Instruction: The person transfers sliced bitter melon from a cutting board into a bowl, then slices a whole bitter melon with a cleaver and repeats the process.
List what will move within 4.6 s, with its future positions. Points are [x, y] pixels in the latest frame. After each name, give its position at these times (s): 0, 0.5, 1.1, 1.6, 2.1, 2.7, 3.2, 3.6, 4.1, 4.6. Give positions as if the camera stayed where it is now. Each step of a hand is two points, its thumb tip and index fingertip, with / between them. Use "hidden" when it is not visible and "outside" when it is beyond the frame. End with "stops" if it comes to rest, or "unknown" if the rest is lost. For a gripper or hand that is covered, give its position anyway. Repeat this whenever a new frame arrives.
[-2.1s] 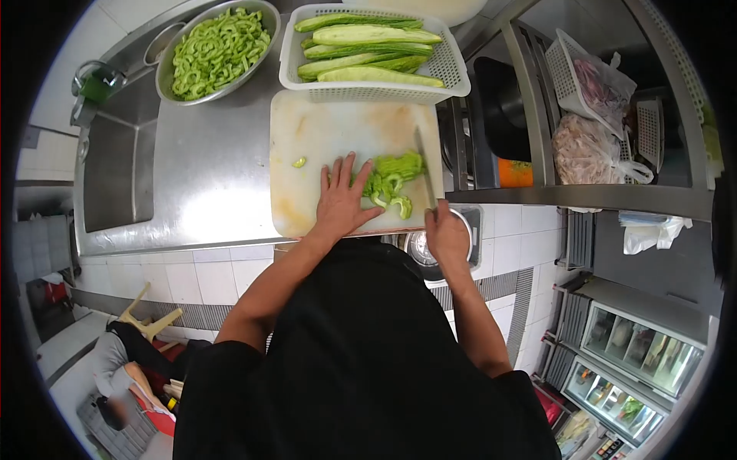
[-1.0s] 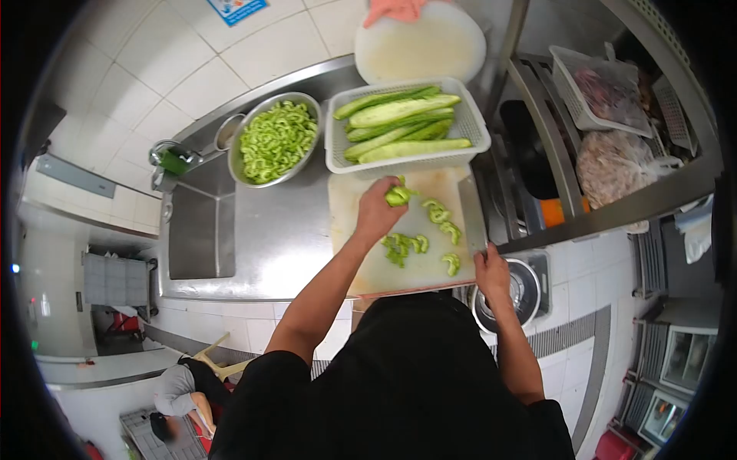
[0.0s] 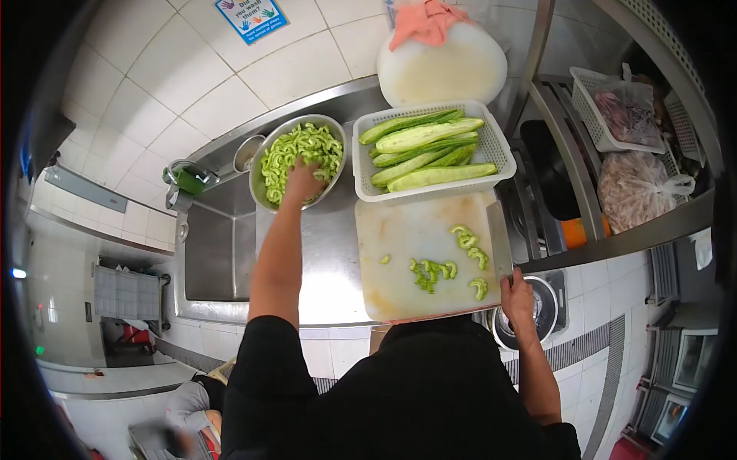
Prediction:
steel cleaver: [500, 242] [499, 238] [466, 256] [513, 293] [473, 283] [419, 276] [316, 205] [446, 266] [486, 276] [499, 268]
small pile of bitter melon slices: [450, 264] [450, 264] [443, 272] [451, 279] [446, 276] [404, 261] [260, 167] hidden hidden hidden
left hand: [322, 180]/[316, 158] [261, 144]/[255, 131] [437, 283]/[419, 245] [447, 293]/[445, 256] [457, 292]/[438, 249] [430, 267]/[408, 244] [281, 143]/[272, 135] [292, 173]/[284, 167] [409, 177]/[406, 168] [382, 219]/[394, 197]
right hand: [505, 275]/[511, 272] [502, 273]/[508, 270] [487, 284]/[492, 278] [516, 322]/[512, 326] [475, 313]/[474, 316] [423, 297]/[425, 300] [332, 229]/[344, 234] [459, 300]/[462, 301] [494, 314]/[499, 297] [510, 304]/[512, 289]

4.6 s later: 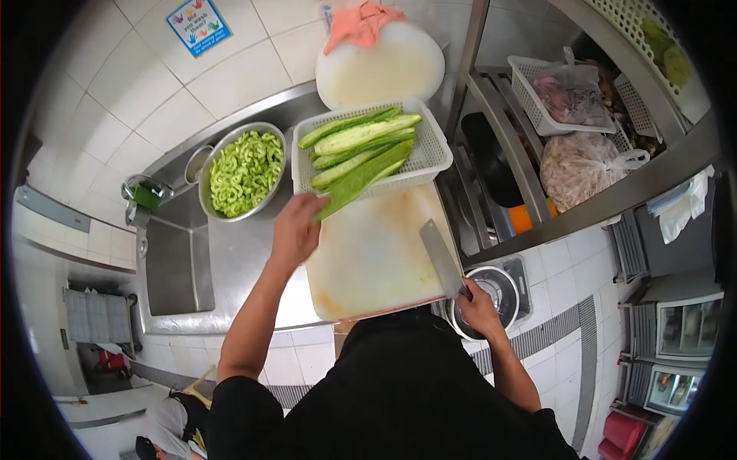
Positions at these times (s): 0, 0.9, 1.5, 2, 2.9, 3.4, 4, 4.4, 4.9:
steel cleaver: [442, 259] [456, 264] [429, 258] [426, 274] [409, 260] [410, 262] [409, 262] [386, 227] [377, 229]
long bitter melon half: [363, 178] [378, 255] [360, 285] [359, 286] [358, 291] stops
left hand: [315, 218]/[324, 195] [357, 278]/[363, 256] [394, 277]/[396, 259] [401, 272]/[402, 255] [398, 273]/[399, 257] [396, 275]/[395, 258] stops
right hand: [457, 293]/[459, 279] [466, 299]/[468, 288] [446, 289]/[451, 281] [447, 305]/[454, 299] [433, 288]/[439, 283] [434, 290]/[441, 284] [430, 288]/[437, 282] [406, 257]/[412, 251] [398, 257]/[404, 252]

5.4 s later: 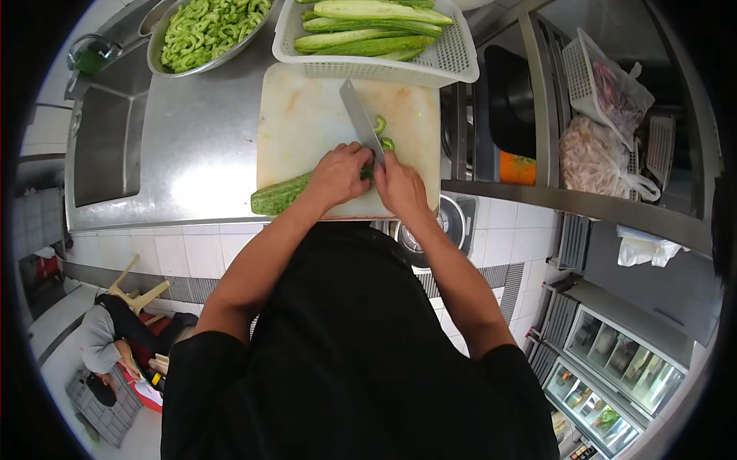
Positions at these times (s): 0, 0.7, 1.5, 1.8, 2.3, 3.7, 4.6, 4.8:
steel cleaver: [362, 121] [368, 126] [374, 167] [359, 128] [362, 132] [375, 146] [363, 123] [378, 164]
right hand: [380, 163]/[389, 162] [385, 170]/[394, 166] [394, 210]/[403, 204] [380, 171]/[388, 168] [382, 173]/[389, 167] [399, 184]/[406, 180] [384, 168]/[391, 164] [401, 205]/[408, 201]

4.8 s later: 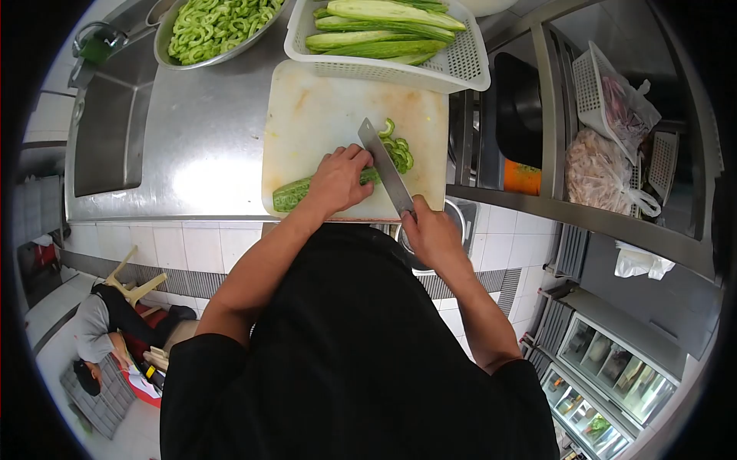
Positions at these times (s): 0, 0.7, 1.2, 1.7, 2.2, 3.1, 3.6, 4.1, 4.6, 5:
steel cleaver: [386, 168] [371, 155] [367, 156] [363, 154] [375, 172] [373, 170] [369, 162] [352, 151] [356, 159] [344, 141]
left hand: [368, 181]/[367, 161] [364, 185]/[364, 164] [363, 184]/[363, 164] [361, 184]/[361, 165] [358, 186]/[357, 164] [358, 186]/[353, 166] [350, 191]/[348, 168] stops
right hand: [407, 211]/[414, 206] [390, 198]/[398, 194] [387, 199]/[396, 197] [383, 193]/[391, 189] [397, 213]/[406, 210] [398, 210]/[407, 207] [393, 205]/[402, 198] [378, 193]/[387, 189] [383, 201]/[391, 198] [368, 181]/[376, 180]

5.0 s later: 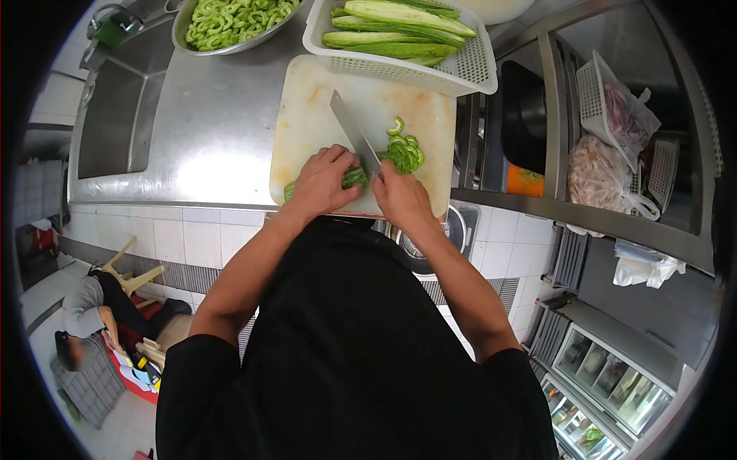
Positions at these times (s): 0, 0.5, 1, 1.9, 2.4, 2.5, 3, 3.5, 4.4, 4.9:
steel cleaver: [356, 135] [343, 132] [339, 134] [355, 165] [347, 158] [334, 138] [334, 142] [326, 141] [331, 155] [325, 149]
left hand: [356, 183]/[354, 161] [352, 185]/[351, 164] [352, 185]/[350, 165] [346, 186]/[344, 166] [345, 186]/[343, 166] [344, 184]/[342, 164] [342, 188]/[339, 168] [340, 185]/[337, 167] [337, 188]/[334, 170] [335, 188]/[331, 171]
right hand: [377, 174]/[385, 174] [366, 172]/[375, 171] [364, 177]/[372, 173] [379, 208]/[390, 202] [370, 201]/[380, 195] [358, 180]/[367, 177] [358, 183]/[367, 179] [352, 182]/[362, 176] [358, 194]/[366, 190] [350, 188]/[360, 185]

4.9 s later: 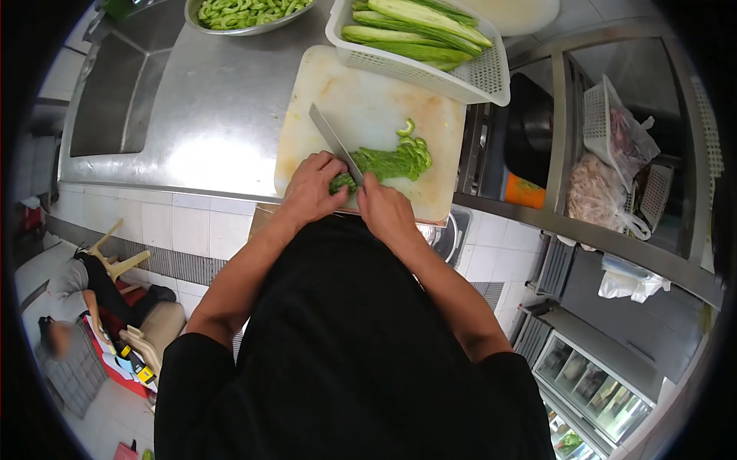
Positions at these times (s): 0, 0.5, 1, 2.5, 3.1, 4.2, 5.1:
steel cleaver: [336, 144] [331, 137] [332, 143] [324, 129] [328, 122] [334, 165] [326, 164]
left hand: [343, 185]/[341, 167] [339, 187]/[338, 170] [337, 187]/[336, 171] [336, 177]/[335, 160] [333, 178]/[331, 162] [327, 181]/[324, 165] [322, 185]/[318, 170]
right hand: [359, 186]/[369, 184] [356, 178]/[366, 176] [357, 183]/[366, 179] [351, 171]/[360, 167] [354, 164]/[362, 162] [363, 205]/[374, 201] [355, 202]/[365, 196]

